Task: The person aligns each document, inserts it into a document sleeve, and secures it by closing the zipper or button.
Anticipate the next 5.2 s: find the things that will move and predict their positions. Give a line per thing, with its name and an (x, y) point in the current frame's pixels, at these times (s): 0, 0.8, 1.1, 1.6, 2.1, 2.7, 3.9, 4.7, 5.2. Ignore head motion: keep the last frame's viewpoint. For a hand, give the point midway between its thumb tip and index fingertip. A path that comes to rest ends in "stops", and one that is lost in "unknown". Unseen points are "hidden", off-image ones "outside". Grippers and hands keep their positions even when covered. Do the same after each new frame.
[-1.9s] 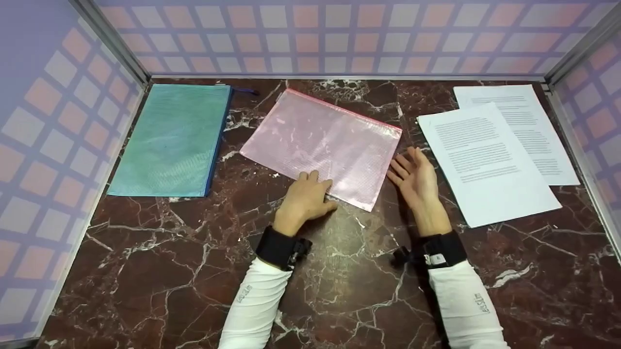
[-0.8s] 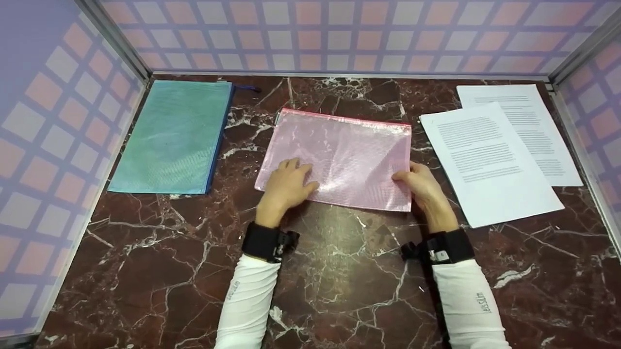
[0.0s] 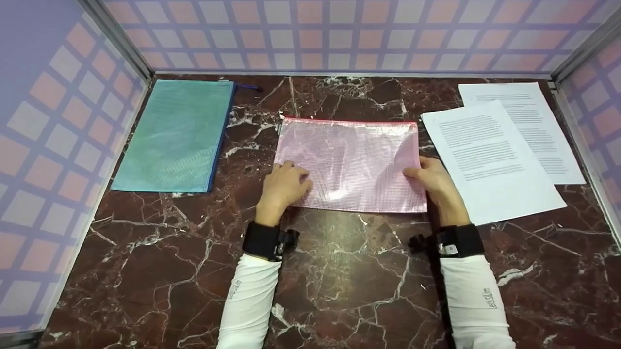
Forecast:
left hand: (306, 172) (291, 157) (290, 142) (284, 120) (280, 127) (292, 137) (299, 134) (318, 142) (327, 144)
right hand: (401, 164) (403, 158) (402, 157) (399, 158) (399, 157) (399, 154) (411, 148) (360, 154) (347, 163)

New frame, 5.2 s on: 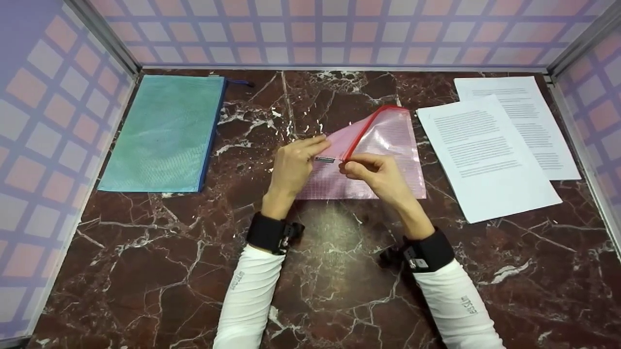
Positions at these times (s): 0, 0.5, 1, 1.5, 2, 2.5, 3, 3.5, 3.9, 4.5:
pink mesh document sleeve with red zipper: (357, 161) (358, 160) (357, 160) (356, 160) (358, 163) (360, 164) (362, 167) (362, 169) (361, 174) (355, 176)
left hand: (320, 141) (315, 143) (332, 148) (329, 149) (333, 149) (331, 149) (333, 148) (326, 145) (317, 142) (299, 137)
right hand: (341, 160) (341, 160) (339, 161) (340, 158) (346, 151) (356, 145) (367, 139) (382, 134) (397, 131) (405, 132)

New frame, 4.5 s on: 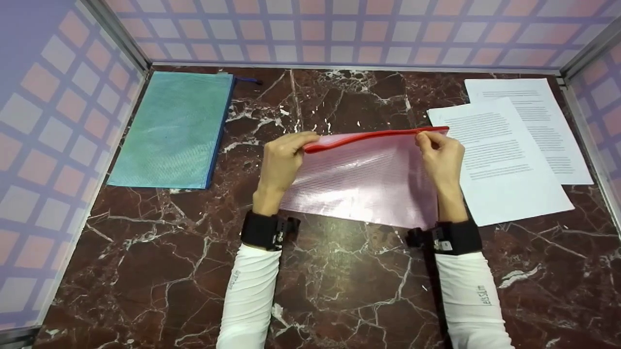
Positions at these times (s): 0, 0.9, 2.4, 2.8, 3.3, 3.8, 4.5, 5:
pink mesh document sleeve with red zipper: (363, 176) (354, 175) (351, 175) (352, 177) (354, 179) (358, 186) (356, 149) (365, 127)
left hand: (308, 136) (288, 132) stops
right hand: (414, 132) (422, 132) (418, 124) (389, 132) (370, 137) (376, 142) (402, 135) (404, 133)

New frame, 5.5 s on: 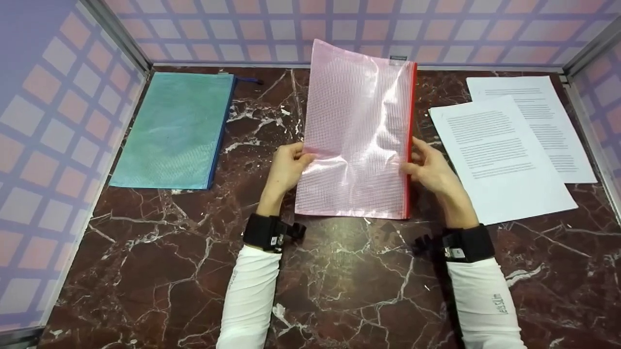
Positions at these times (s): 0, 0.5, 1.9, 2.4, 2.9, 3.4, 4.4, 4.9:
pink mesh document sleeve with red zipper: (356, 138) (349, 152) (340, 150) (332, 146) (332, 146) (332, 146) (332, 146) (327, 146)
printed white paper document: (500, 157) (500, 157) (500, 157) (500, 157) (500, 157) (500, 157) (474, 156) (451, 156)
left hand: (313, 150) (308, 157) (327, 178) (319, 173) stops
right hand: (401, 146) (395, 160) (381, 179) (370, 176) (398, 161) (436, 157) (409, 162) (390, 165)

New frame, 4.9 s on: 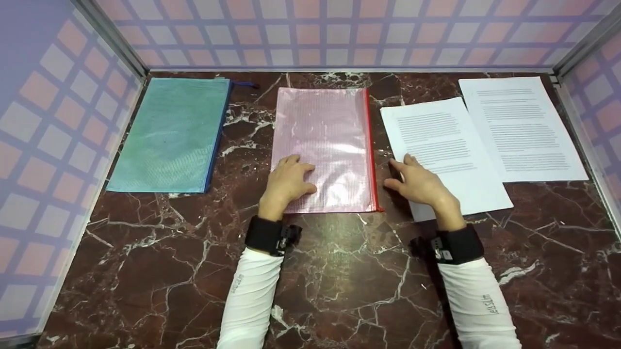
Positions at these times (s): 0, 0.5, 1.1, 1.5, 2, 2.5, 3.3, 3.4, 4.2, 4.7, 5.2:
printed white paper document: (444, 156) (430, 159) (429, 160) (429, 160) (429, 160) (431, 161) (432, 160) (433, 160) (439, 150) (417, 136) (398, 133)
left hand: (311, 174) (310, 172) (313, 170) (347, 175) (395, 187) (390, 198) (391, 198) (391, 198) (396, 179) (359, 149) (346, 141)
right hand: (385, 166) (379, 162) (446, 149) (446, 153) (447, 153) (467, 140) (467, 148) (466, 151) (469, 152) (449, 141) (429, 138)

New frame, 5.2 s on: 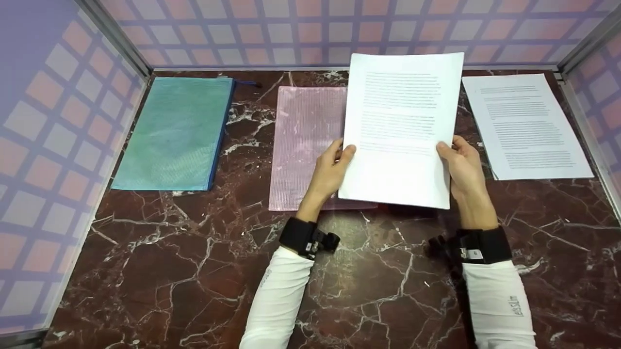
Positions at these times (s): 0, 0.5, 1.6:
printed white paper document: (401, 131) (387, 132) (405, 135)
left hand: (349, 139) (346, 142) (356, 152)

